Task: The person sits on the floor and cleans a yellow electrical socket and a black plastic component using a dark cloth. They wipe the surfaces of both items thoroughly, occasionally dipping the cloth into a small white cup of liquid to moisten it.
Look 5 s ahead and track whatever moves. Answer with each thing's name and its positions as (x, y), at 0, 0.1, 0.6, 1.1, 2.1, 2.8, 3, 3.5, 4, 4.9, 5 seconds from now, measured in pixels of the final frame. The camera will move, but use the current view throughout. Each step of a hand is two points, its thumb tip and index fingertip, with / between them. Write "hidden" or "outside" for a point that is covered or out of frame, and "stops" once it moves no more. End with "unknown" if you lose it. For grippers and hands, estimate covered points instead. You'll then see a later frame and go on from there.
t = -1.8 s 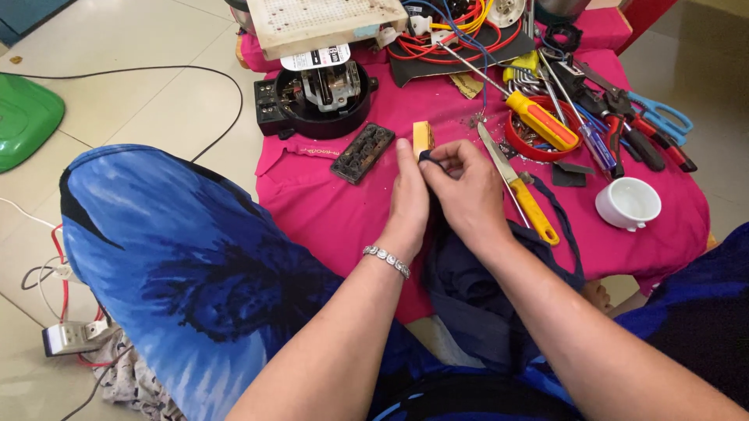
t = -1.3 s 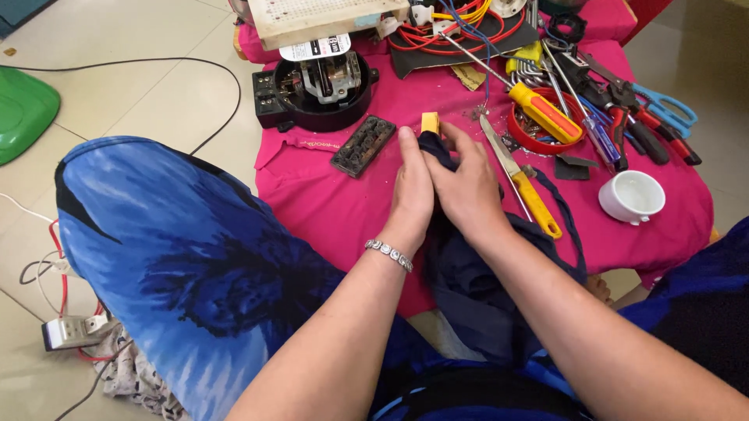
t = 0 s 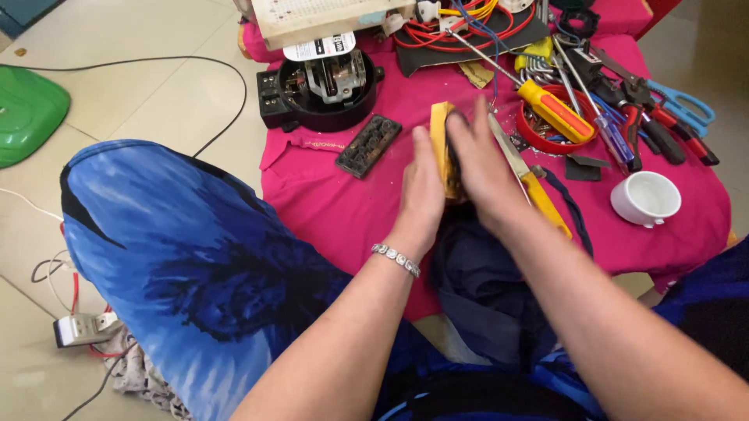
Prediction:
yellow electrical socket: (444, 150) (449, 155) (449, 160) (450, 158) (461, 163) (466, 148) (444, 137) (427, 135) (404, 149) (416, 154) (415, 155)
left hand: (420, 129)/(452, 155) (426, 132)/(463, 160) (430, 139)/(459, 165) (428, 136)/(457, 158) (449, 138)/(467, 167) (488, 179)/(466, 110) (470, 167)/(444, 117) (450, 164)/(430, 124) (426, 169)/(413, 136) (426, 174)/(413, 141) (421, 173)/(411, 147)
right hand: (450, 117)/(480, 97) (460, 100)/(474, 93) (468, 96)/(454, 111) (463, 95)/(455, 115) (460, 100)/(458, 114) (478, 103)/(488, 108) (462, 148)/(463, 135) (440, 149)/(442, 140) (416, 166)/(417, 154) (422, 140)/(421, 137) (419, 143)/(418, 138)

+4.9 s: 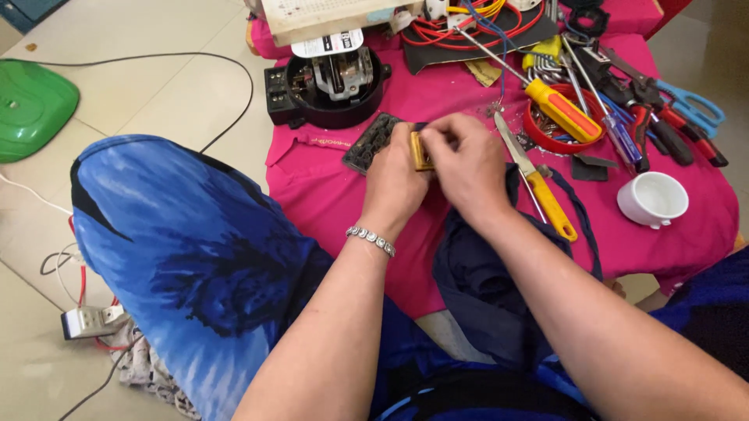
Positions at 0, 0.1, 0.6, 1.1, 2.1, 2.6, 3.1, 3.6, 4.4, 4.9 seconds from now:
right hand: (426, 137)/(425, 134) (423, 139)/(423, 134) (426, 138)/(423, 136) (436, 140)/(435, 137) (435, 137)/(436, 137) (438, 137)/(441, 137) (438, 139)/(440, 135) (447, 147)/(442, 135) (464, 173)/(458, 163) (454, 152)/(446, 139)

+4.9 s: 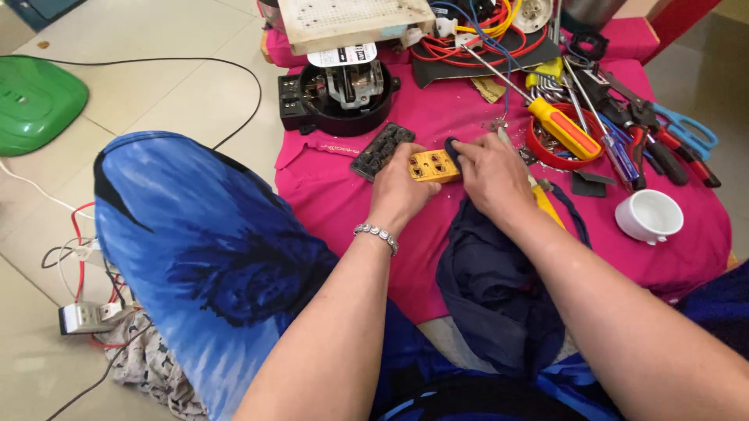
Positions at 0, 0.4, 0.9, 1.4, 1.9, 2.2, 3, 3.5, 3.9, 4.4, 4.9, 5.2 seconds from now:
dark navy cloth: (496, 283) (496, 286) (494, 285) (493, 285) (494, 283) (489, 296) stops
left hand: (440, 187)/(424, 151) (439, 189)/(422, 152) (437, 187)/(420, 151) (437, 188)/(421, 152) (439, 189)/(424, 153) (435, 185)/(423, 153) (431, 182)/(423, 154) (421, 180)/(411, 153) (419, 180)/(409, 161) (420, 181)/(407, 160) (422, 178)/(408, 159) (423, 175)/(411, 159)
right hand: (461, 160)/(453, 148) (460, 172)/(452, 156) (456, 171)/(449, 157) (465, 174)/(457, 157) (470, 171)/(461, 157) (442, 187)/(435, 170) (435, 172)/(428, 157) (433, 180)/(420, 169) (431, 177)/(418, 164) (433, 182)/(420, 171) (436, 184)/(423, 170) (430, 170)/(417, 156)

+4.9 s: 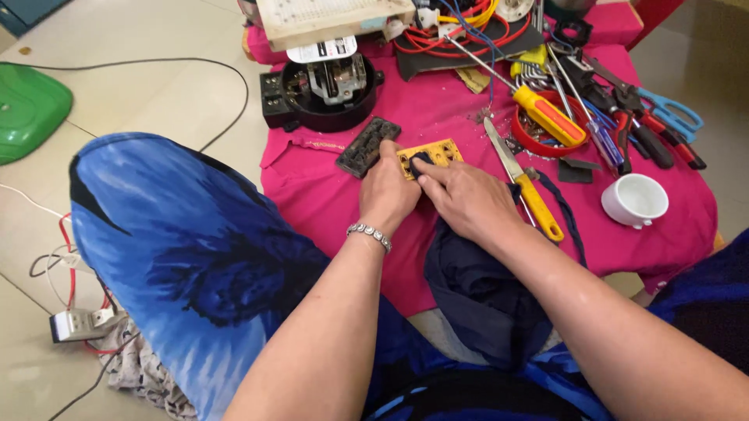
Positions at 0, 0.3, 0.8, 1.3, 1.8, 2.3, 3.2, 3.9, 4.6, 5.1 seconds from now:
yellow electrical socket: (429, 158) (429, 157) (432, 160) (434, 161) (432, 159) (433, 159) (436, 152) (451, 153) (463, 154) (468, 156)
dark navy cloth: (482, 290) (486, 290) (486, 293) (484, 302) (484, 298) (489, 293) (494, 271) (493, 275) (495, 260) (495, 262)
left hand: (414, 175)/(400, 155) (415, 171)/(402, 156) (417, 176)/(404, 157) (427, 184)/(407, 158) (425, 172)/(403, 157) (434, 183)/(405, 158) (441, 177)/(408, 153) (451, 185)/(425, 155) (458, 188)/(444, 151) (460, 189)/(444, 149)
right hand: (427, 180)/(414, 166) (422, 166)/(409, 153) (426, 172)/(411, 159) (442, 194)/(434, 173) (436, 195)/(425, 176) (465, 182)/(462, 163) (491, 162)/(488, 156) (474, 179)/(486, 143) (494, 150)/(492, 141) (508, 152)/(502, 144)

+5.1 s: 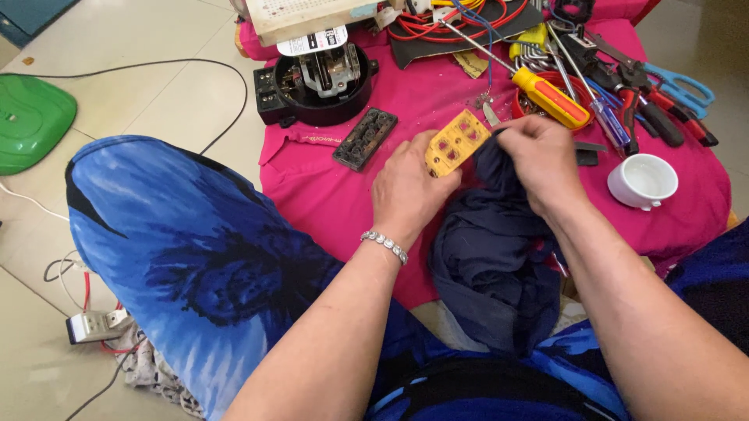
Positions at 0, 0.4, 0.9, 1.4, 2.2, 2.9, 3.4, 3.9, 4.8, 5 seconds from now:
yellow electrical socket: (456, 143) (436, 135) (453, 127) (478, 131) (433, 119) stops
black rectangular plastic component: (365, 138) (365, 138) (365, 138) (373, 133) (417, 102) (456, 121) (423, 121) (420, 125) (431, 128) (470, 159)
dark navy cloth: (494, 251) (496, 266) (496, 266) (496, 266) (497, 254) (504, 237) (486, 269) (485, 268) (486, 266) (497, 254)
left hand: (456, 178)/(437, 138) (442, 134)/(430, 141) (441, 131)/(441, 132) (390, 147)/(359, 114) (403, 106)/(422, 129) (426, 116)/(459, 134) (421, 107)/(405, 125) (408, 119)/(408, 122) (419, 131)/(428, 141) (469, 142)/(460, 146)
right hand: (505, 137)/(499, 129) (542, 114)/(559, 84) (457, 149)/(458, 130) (483, 135)/(479, 135) (502, 139)/(507, 134) (516, 101)/(526, 70) (430, 170)/(444, 147) (422, 162)/(431, 148) (428, 168)/(434, 156) (494, 122)/(503, 110)

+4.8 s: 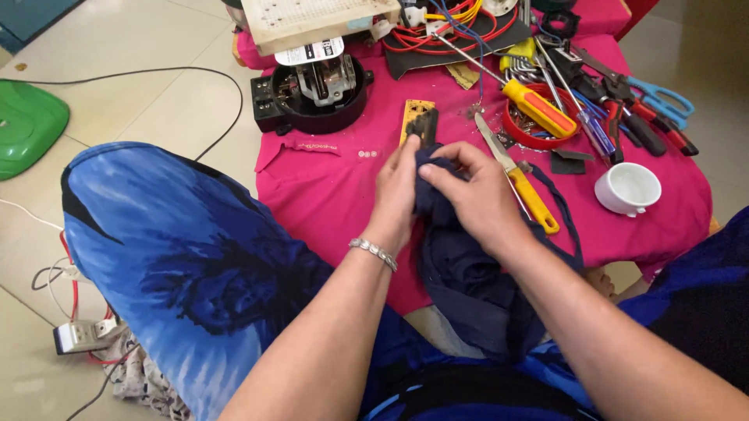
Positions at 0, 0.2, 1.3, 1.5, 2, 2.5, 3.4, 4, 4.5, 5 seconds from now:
black rectangular plastic component: (424, 136) (461, 166) (421, 173) stops
dark navy cloth: (475, 269) (486, 258) (502, 245) (507, 246) (506, 260) (504, 258) (503, 263) (503, 269) (500, 257) (500, 263)
small white cup: (627, 188) (627, 188) (627, 188) (627, 188) (627, 188) (627, 183) (560, 151) (542, 155) (609, 157) (648, 177)
left hand: (412, 139)/(421, 148) (459, 150)/(452, 154) (517, 143)/(504, 172) (506, 137)/(517, 137) (530, 143)/(528, 149) (504, 142)/(520, 156) (491, 125)/(518, 137) (500, 123)/(502, 148) (513, 169)/(516, 144) (535, 161)/(513, 152)
right hand: (421, 174)/(427, 162) (484, 131)/(492, 120) (559, 186)/(556, 127) (575, 184)/(562, 132) (631, 213)/(639, 220) (612, 215)/(648, 181) (546, 181)/(578, 133) (529, 183)/(554, 137) (588, 183)/(631, 152) (627, 201)/(667, 180)

